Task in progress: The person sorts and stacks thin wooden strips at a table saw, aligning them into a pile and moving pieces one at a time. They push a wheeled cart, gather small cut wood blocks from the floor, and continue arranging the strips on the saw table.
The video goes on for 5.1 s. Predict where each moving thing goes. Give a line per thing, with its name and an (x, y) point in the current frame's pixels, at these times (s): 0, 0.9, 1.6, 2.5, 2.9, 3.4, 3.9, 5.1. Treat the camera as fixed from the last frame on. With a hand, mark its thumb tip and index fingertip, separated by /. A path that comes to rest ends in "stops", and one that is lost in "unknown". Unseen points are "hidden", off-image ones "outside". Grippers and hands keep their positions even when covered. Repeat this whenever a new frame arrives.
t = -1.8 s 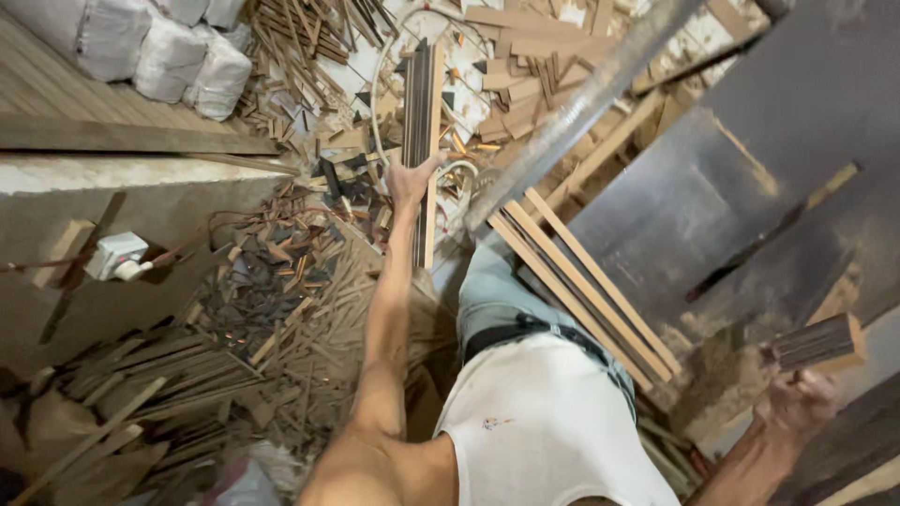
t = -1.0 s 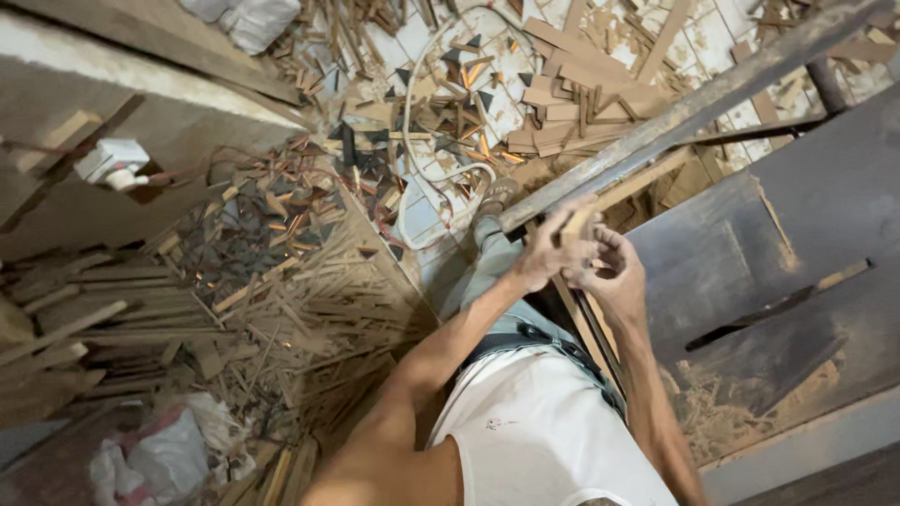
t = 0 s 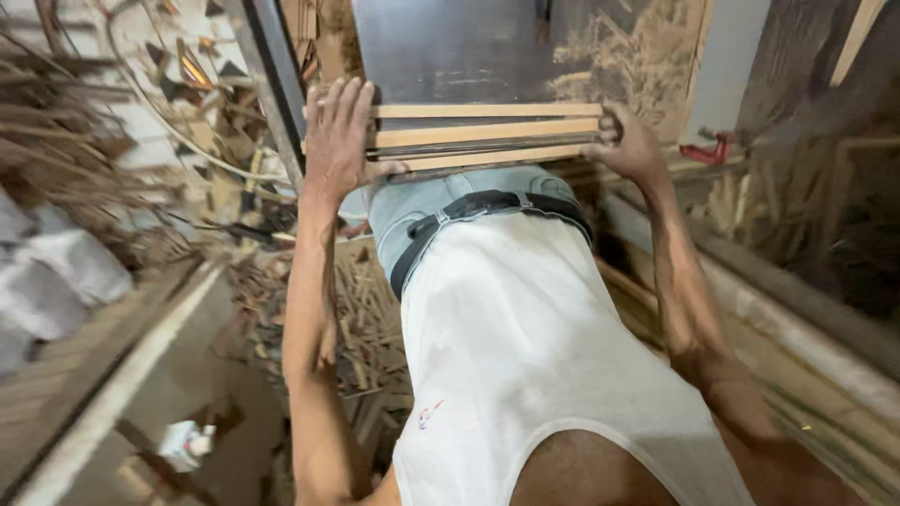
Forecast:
stack of long thin wooden strips: (471, 136) (475, 134) (477, 135) (462, 79) (464, 79) (450, 74) (464, 62) (442, 64)
left hand: (411, 162)/(370, 85) (374, 154)/(367, 121) (354, 138)/(360, 117) (362, 105)/(348, 75) (349, 99)/(359, 63) (358, 70)/(352, 51) (347, 49)/(344, 39) (358, 123)/(353, 107)
right hand: (590, 148)/(602, 105) (598, 129)/(603, 109) (587, 122)/(595, 103) (578, 84)/(578, 54) (575, 95)/(578, 49) (589, 72)/(586, 42) (581, 55)/(590, 27) (583, 79)/(613, 38)

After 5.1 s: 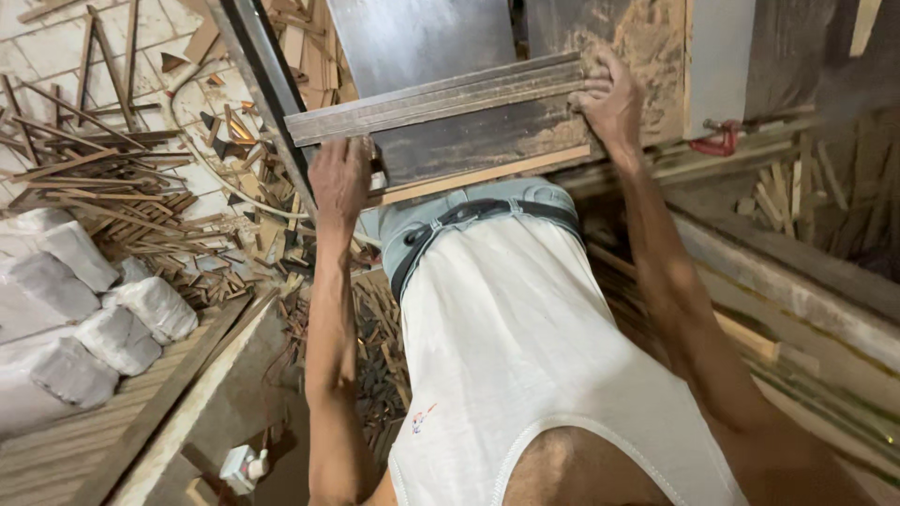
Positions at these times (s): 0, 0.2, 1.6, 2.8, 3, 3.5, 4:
stack of long thin wooden strips: (436, 100) (435, 102) (443, 93) (424, 76) (424, 74) (425, 75) (413, 45)
left hand: (365, 162)/(360, 149) (388, 207)/(378, 187) (363, 106)/(346, 70) (342, 101)/(331, 53) (366, 134)/(341, 60) (440, 104)/(414, 50) (431, 78)/(403, 20)
right hand: (573, 93)/(598, 51) (580, 150)/(584, 118) (571, 82)/(578, 69) (545, 76)/(544, 42) (547, 72)/(544, 39) (544, 77)/(539, 43) (536, 47)/(531, 9)

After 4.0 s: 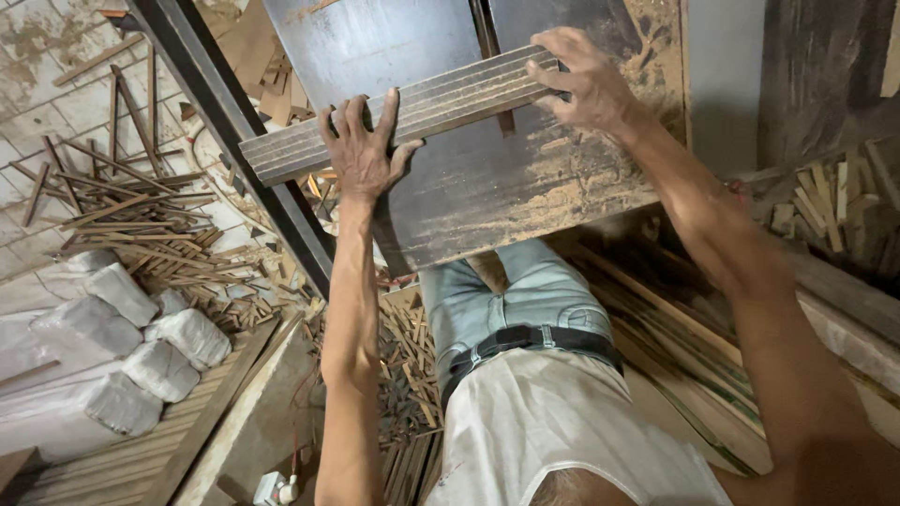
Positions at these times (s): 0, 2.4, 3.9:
stack of long thin wooden strips: (405, 111) (390, 48) (372, 85)
left hand: (424, 142)/(391, 92) (414, 78)/(379, 14) (419, 92)/(390, 52)
right hand: (531, 101)/(523, 67) (511, 33)/outside (511, 24)/outside

